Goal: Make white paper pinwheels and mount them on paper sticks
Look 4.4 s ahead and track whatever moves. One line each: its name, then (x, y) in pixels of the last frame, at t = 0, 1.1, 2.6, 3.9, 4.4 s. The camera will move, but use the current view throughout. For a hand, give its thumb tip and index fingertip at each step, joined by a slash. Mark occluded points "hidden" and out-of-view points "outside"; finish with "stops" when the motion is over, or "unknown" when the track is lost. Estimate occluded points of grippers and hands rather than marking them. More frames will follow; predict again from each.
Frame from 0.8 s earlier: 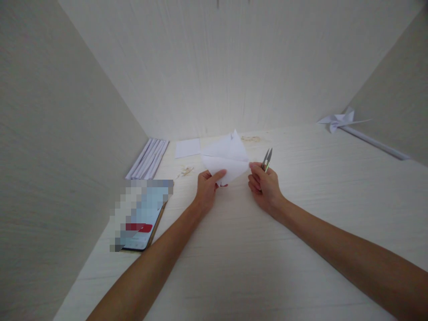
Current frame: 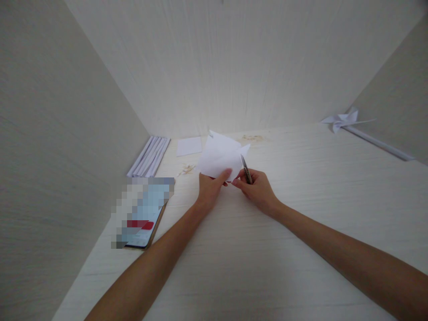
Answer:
white paper square for pinwheel: (223, 157) (221, 157) (203, 165) (205, 161) (202, 161)
small metal thread snips: (246, 170) (246, 168) (237, 186) stops
left hand: (231, 168)/(228, 171) (232, 170)/(228, 172) (215, 162)/(217, 165) (220, 164)/(221, 166) (216, 163)/(219, 166)
right hand: (231, 181)/(236, 183) (234, 175)/(243, 183) (229, 179)/(234, 191) (231, 180)/(240, 191) (230, 181)/(240, 192)

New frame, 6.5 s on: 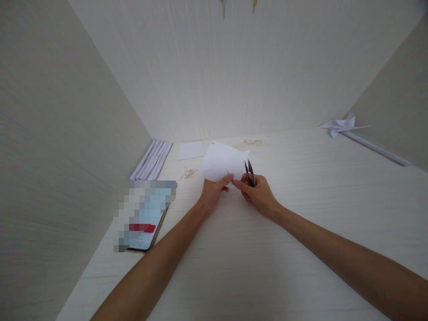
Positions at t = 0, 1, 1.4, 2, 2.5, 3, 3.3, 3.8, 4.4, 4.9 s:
white paper square for pinwheel: (224, 163) (227, 166) (226, 163) (221, 163) (224, 163) (228, 160) (235, 165) (225, 159) (221, 161) (211, 161)
small metal thread snips: (249, 173) (250, 174) (248, 181) (247, 176) (247, 175) (261, 167) (269, 166) (247, 175) (245, 175) (249, 173)
left hand: (233, 175)/(228, 174) (232, 174)/(229, 168) (231, 173)/(228, 167) (228, 171)/(223, 168) (231, 173)/(226, 168) (219, 167)/(217, 169) (236, 180)/(232, 181) (233, 175)/(230, 174) (232, 174)/(228, 172) (222, 168)/(217, 165)
right hand: (232, 182)/(242, 186) (234, 181)/(247, 191) (231, 186)/(245, 192) (231, 187)/(235, 189) (231, 185)/(244, 189) (243, 172)/(252, 175) (253, 163)/(262, 173) (231, 182)/(243, 191) (231, 184)/(242, 191) (233, 181)/(235, 185)

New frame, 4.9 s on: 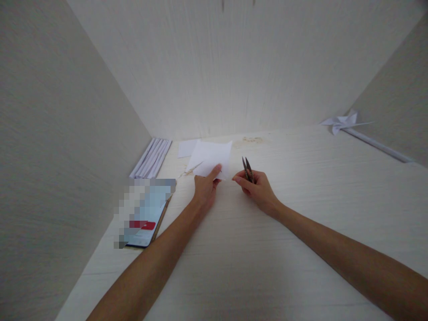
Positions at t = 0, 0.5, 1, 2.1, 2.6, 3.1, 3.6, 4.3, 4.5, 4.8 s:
white paper square for pinwheel: (210, 159) (225, 159) (225, 161) (224, 161) (224, 162) (223, 162) (218, 163) (215, 161) stops
small metal thread snips: (248, 170) (248, 171) (250, 169) (248, 171) (247, 172) (247, 174) (246, 172) (247, 172) (245, 174) (262, 159)
left hand: (221, 165)/(216, 162) (220, 164)/(217, 165) (214, 163)/(212, 164) (230, 170)/(227, 167) (230, 171)/(227, 169) (230, 171)/(227, 169) (225, 168)/(221, 165) stops
right hand: (233, 178)/(234, 182) (232, 181)/(246, 186) (235, 179)/(245, 182) (234, 179)/(243, 187) (233, 182)/(242, 188) (232, 182)/(242, 187) (230, 181)/(234, 183) (231, 180)/(232, 181) (229, 183)/(233, 186) (261, 155)/(256, 161)

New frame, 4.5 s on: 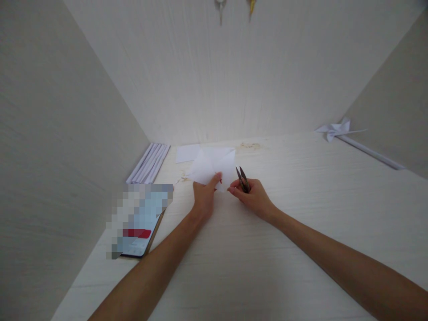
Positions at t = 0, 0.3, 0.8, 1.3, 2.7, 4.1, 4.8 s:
white paper square for pinwheel: (212, 166) (214, 165) (235, 177) (234, 176) (222, 174) (233, 178) (231, 181)
small metal thread snips: (243, 180) (260, 166) (243, 148) (235, 149) (238, 149) stops
left hand: (221, 172)/(217, 170) (223, 173)/(218, 171) (237, 187)/(235, 184) (237, 186)/(235, 184) (230, 179)/(228, 177) (229, 181)/(229, 175) (234, 183)/(229, 176)
right hand: (227, 189)/(231, 192) (259, 161)/(254, 167) (242, 149)/(242, 151) (237, 150)/(235, 154) (237, 184)/(229, 184) (240, 177)/(243, 179) (240, 181)/(241, 183)

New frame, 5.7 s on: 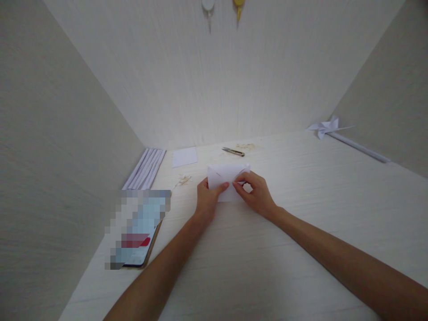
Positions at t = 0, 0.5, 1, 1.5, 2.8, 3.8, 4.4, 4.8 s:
white paper square for pinwheel: (228, 182) (228, 182) (224, 180) (222, 181) (236, 191) (233, 185) (223, 179) (224, 180)
left hand: (230, 182)/(224, 177) (230, 182)/(225, 177) (226, 181)/(221, 176) (226, 182)/(220, 175) (237, 193)/(235, 188) (230, 185)/(224, 178) (221, 178)/(215, 175) (224, 181)/(218, 176)
right hand: (236, 183)/(236, 188) (236, 181)/(237, 185) (232, 185)/(233, 171) (227, 185)/(231, 182) (239, 194)/(240, 184) (239, 184)/(237, 170) (240, 187)/(239, 183) (234, 180)/(236, 186)

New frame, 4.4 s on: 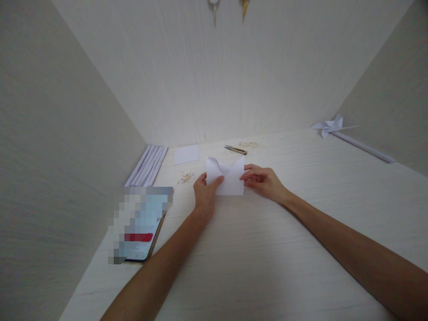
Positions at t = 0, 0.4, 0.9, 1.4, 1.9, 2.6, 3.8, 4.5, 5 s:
white paper square for pinwheel: (225, 177) (227, 178) (229, 178) (230, 179) (232, 180) (222, 175) (237, 185) (226, 178) (229, 178)
left hand: (224, 176)/(218, 172) (227, 178)/(221, 174) (229, 180)/(223, 174) (230, 180)/(223, 174) (233, 182)/(224, 173) (223, 174)/(215, 173) (235, 186)/(223, 174) (222, 177)/(214, 172) (229, 181)/(218, 173)
right hand: (243, 184)/(242, 180) (238, 178)/(239, 183) (233, 180)/(237, 183) (233, 179)/(238, 184) (234, 180)/(238, 185) (232, 182)/(242, 161) (237, 185)/(240, 168) (241, 184)/(239, 181) (235, 180)/(236, 187)

